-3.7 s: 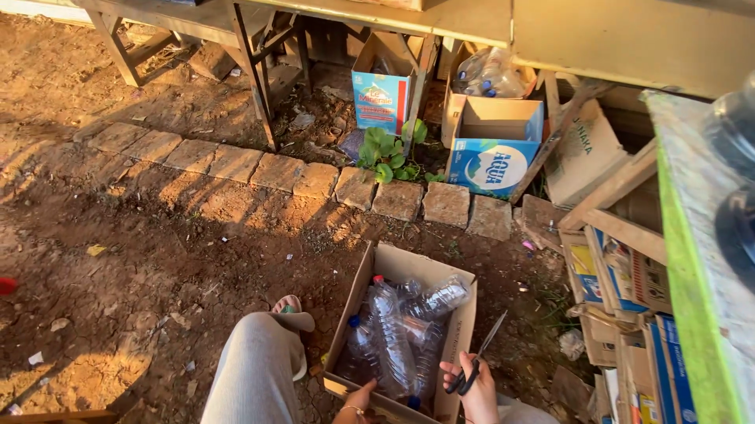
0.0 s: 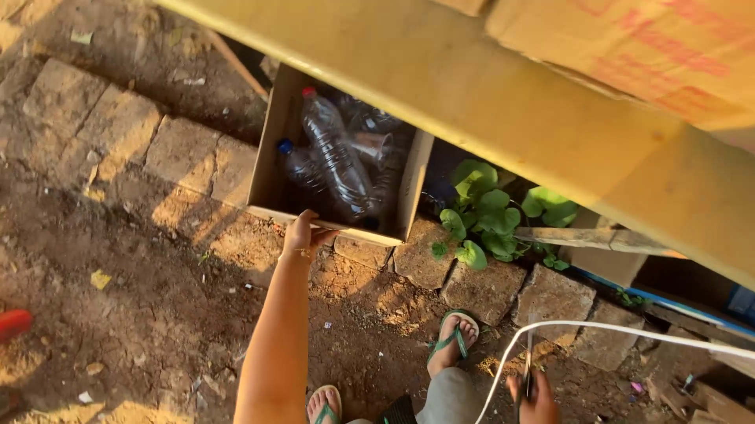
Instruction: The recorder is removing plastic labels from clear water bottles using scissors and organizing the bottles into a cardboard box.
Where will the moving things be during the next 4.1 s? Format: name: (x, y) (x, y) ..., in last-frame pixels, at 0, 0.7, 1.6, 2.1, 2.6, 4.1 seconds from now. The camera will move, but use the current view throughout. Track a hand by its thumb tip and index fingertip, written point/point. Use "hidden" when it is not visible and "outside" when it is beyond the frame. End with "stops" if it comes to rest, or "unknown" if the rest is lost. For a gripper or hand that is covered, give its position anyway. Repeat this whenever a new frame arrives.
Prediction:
brown cardboard box of clear bottles: (340, 155) (373, 150) (361, 153) (397, 153) (439, 126) (354, 119)
blue Le Minerale cardboard box: hidden (496, 104) (486, 227) (531, 293) (523, 294) (480, 359)
black-handled scissors: hidden (540, 85) (512, 297) (469, 405) (459, 414) outside
left hand: (312, 208)/(320, 214) (302, 216)/(273, 207) (324, 210)/(284, 208) (358, 190)/(323, 193) (398, 109)/(370, 115) outside/(264, 408)

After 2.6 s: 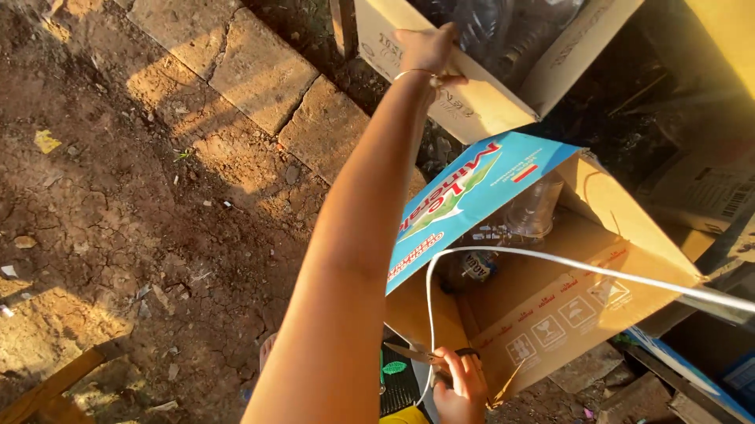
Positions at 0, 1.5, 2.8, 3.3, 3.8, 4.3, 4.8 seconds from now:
brown cardboard box of clear bottles: (495, 57) (374, 20) stops
blue Le Minerale cardboard box: (531, 261) (467, 307) (398, 386) (393, 399) (376, 410) stops
black-handled scissors: (434, 359) (438, 396) outside (350, 409) (398, 384) outside outside
left hand: (454, 23)/(416, 25) (237, 338)/(236, 319) (322, 360)/(321, 339) (337, 385)/(339, 360) (331, 410)/(340, 397) (350, 355)/(347, 328) (349, 347)/(326, 321)
right hand: (444, 375)/(441, 348) (453, 415)/(451, 387) outside outside/(358, 408) (400, 406)/(408, 391) outside outside

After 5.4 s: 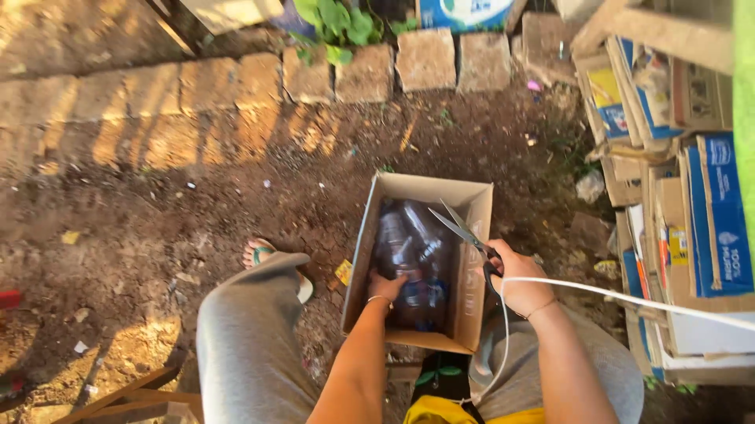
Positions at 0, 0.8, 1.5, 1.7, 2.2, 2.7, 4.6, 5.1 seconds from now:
black-handled scissors: (474, 241) (474, 239) (468, 270) (444, 322) (414, 355) (412, 360) hidden hidden
clear plastic bottle with blue cap: (405, 250) (404, 260) (383, 242) (342, 252) (332, 250) (341, 251) (403, 226) (431, 230)
blue plastic bottle label: hidden (423, 281) (388, 277) (361, 284) (357, 280) (361, 285) (406, 259) (408, 261)
left hand: (405, 279)/(374, 269) (420, 257)/(387, 273) (384, 272)/(388, 247) (354, 288)/(353, 251) (354, 280)/(336, 251) (349, 276)/(340, 249) (394, 259)/(401, 226) (395, 254)/(402, 251)
right hand: (475, 272)/(487, 249) (468, 268)/(482, 249) (466, 307)/(478, 274) (449, 362)/(456, 324) (422, 394)/(434, 361) (411, 399)/(427, 366) unknown

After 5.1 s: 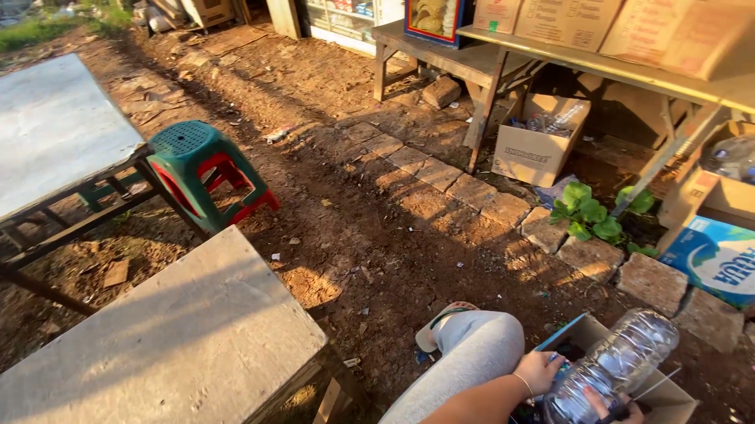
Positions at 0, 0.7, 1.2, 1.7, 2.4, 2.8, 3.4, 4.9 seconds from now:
black-handled scissors: hidden outside outside outside (640, 415) outside outside outside
clear plastic bottle with blue cap: (611, 367) (646, 390) (598, 371) (604, 369) (593, 376) (567, 392) (549, 369) (545, 404)
blue plastic bottle label: (566, 375) (595, 398) (595, 403) (597, 399) (600, 403) outside outside hidden
left hand: (564, 359)/(564, 365) (585, 379)/(583, 378) (588, 383)/(600, 388) (591, 383)/(601, 380) (569, 359)/(603, 398) (567, 391)/(561, 390) (555, 386)/(535, 371) (502, 401)/(527, 379)

